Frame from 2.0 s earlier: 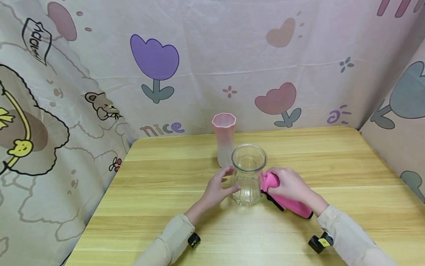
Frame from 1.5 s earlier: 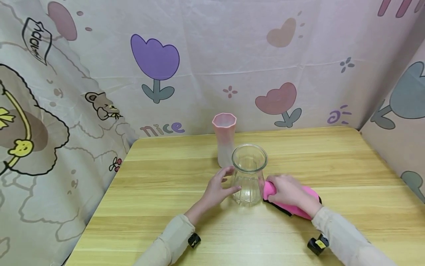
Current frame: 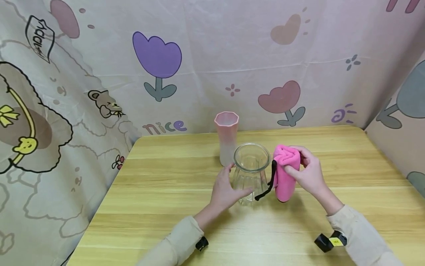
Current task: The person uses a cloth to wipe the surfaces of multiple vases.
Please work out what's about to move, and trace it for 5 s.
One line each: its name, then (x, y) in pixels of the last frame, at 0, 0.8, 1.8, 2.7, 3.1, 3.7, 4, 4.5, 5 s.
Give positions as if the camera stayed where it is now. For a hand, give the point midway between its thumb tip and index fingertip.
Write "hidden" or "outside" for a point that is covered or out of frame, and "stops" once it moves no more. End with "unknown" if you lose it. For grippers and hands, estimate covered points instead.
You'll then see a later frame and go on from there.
pink cloth with black trim: (285, 173) (286, 174) (275, 182) (278, 185) (283, 193) (289, 199) (286, 193) (278, 178) (279, 174)
right hand: (283, 158) (284, 160) (267, 168) (265, 170) (264, 178) (266, 188) (266, 180) (268, 165) (271, 162)

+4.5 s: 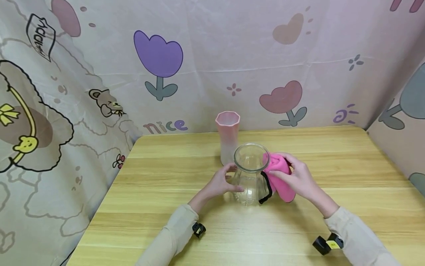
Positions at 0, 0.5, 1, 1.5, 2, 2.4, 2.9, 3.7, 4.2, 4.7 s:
pink cloth with black trim: (280, 178) (281, 175) (281, 175) (278, 181) (281, 187) (288, 195) (291, 197) (285, 177) stops
right hand: (269, 165) (273, 162) (272, 162) (267, 167) (267, 174) (266, 183) (267, 184) (277, 162) (279, 162) (281, 162)

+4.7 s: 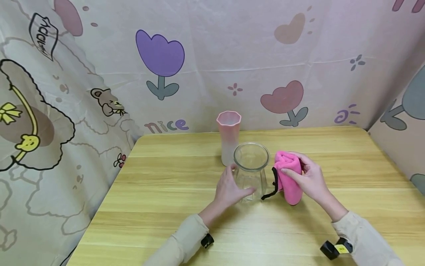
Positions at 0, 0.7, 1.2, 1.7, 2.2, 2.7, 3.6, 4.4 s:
pink cloth with black trim: (289, 177) (289, 174) (284, 171) (282, 186) (291, 199) (288, 193) (285, 172) (280, 184)
right hand: (282, 162) (285, 158) (278, 159) (269, 173) (266, 188) (267, 178) (280, 156) (269, 169)

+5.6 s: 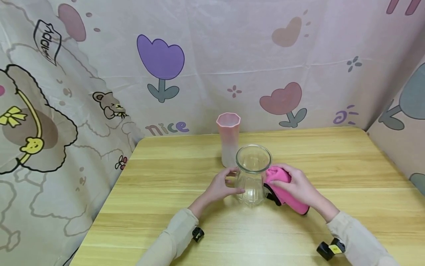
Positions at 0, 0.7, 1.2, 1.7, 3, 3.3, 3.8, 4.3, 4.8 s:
clear glass vase: (252, 178) (252, 177) (253, 177) (254, 176) (266, 158) (268, 154) (273, 147) stops
pink cloth with black trim: (285, 191) (286, 176) (299, 176) (303, 180) (306, 182) (304, 181) (301, 182) (302, 183) (304, 183)
left hand: (239, 181) (239, 181) (239, 181) (241, 179) (254, 161) (256, 157) (261, 151) (257, 153) (240, 161)
right hand: (268, 176) (280, 160) (296, 158) (300, 161) (308, 166) (305, 165) (298, 164) stops

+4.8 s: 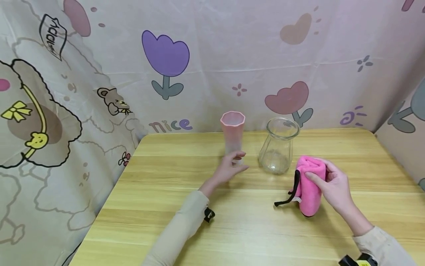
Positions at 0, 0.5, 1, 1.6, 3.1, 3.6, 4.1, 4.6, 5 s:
pink and white vase: (233, 139) (233, 139) (233, 139) (234, 144) (243, 162) stops
pink cloth with black trim: (309, 185) (309, 185) (308, 185) (306, 185) (286, 174) (274, 161) (269, 166) (268, 180) (273, 188)
left hand: (243, 160) (223, 146) (230, 143) (229, 148) (236, 168) stops
right hand: (307, 167) (307, 166) (305, 165) (303, 165) (281, 156) (267, 147) (260, 151) (253, 165) (250, 178)

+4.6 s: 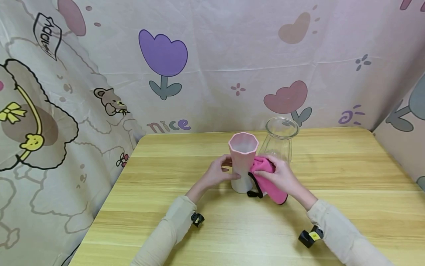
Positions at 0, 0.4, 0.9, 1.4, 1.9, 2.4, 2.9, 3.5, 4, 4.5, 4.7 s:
pink cloth with black trim: (268, 180) (273, 188) (272, 188) (267, 174) (269, 163) (266, 176) (270, 185) (272, 187) (267, 173) (275, 166) (279, 168)
right hand: (253, 165) (250, 178) (250, 176) (256, 159) (263, 147) (255, 161) (250, 171) (250, 176) (256, 158) (270, 149) (274, 151)

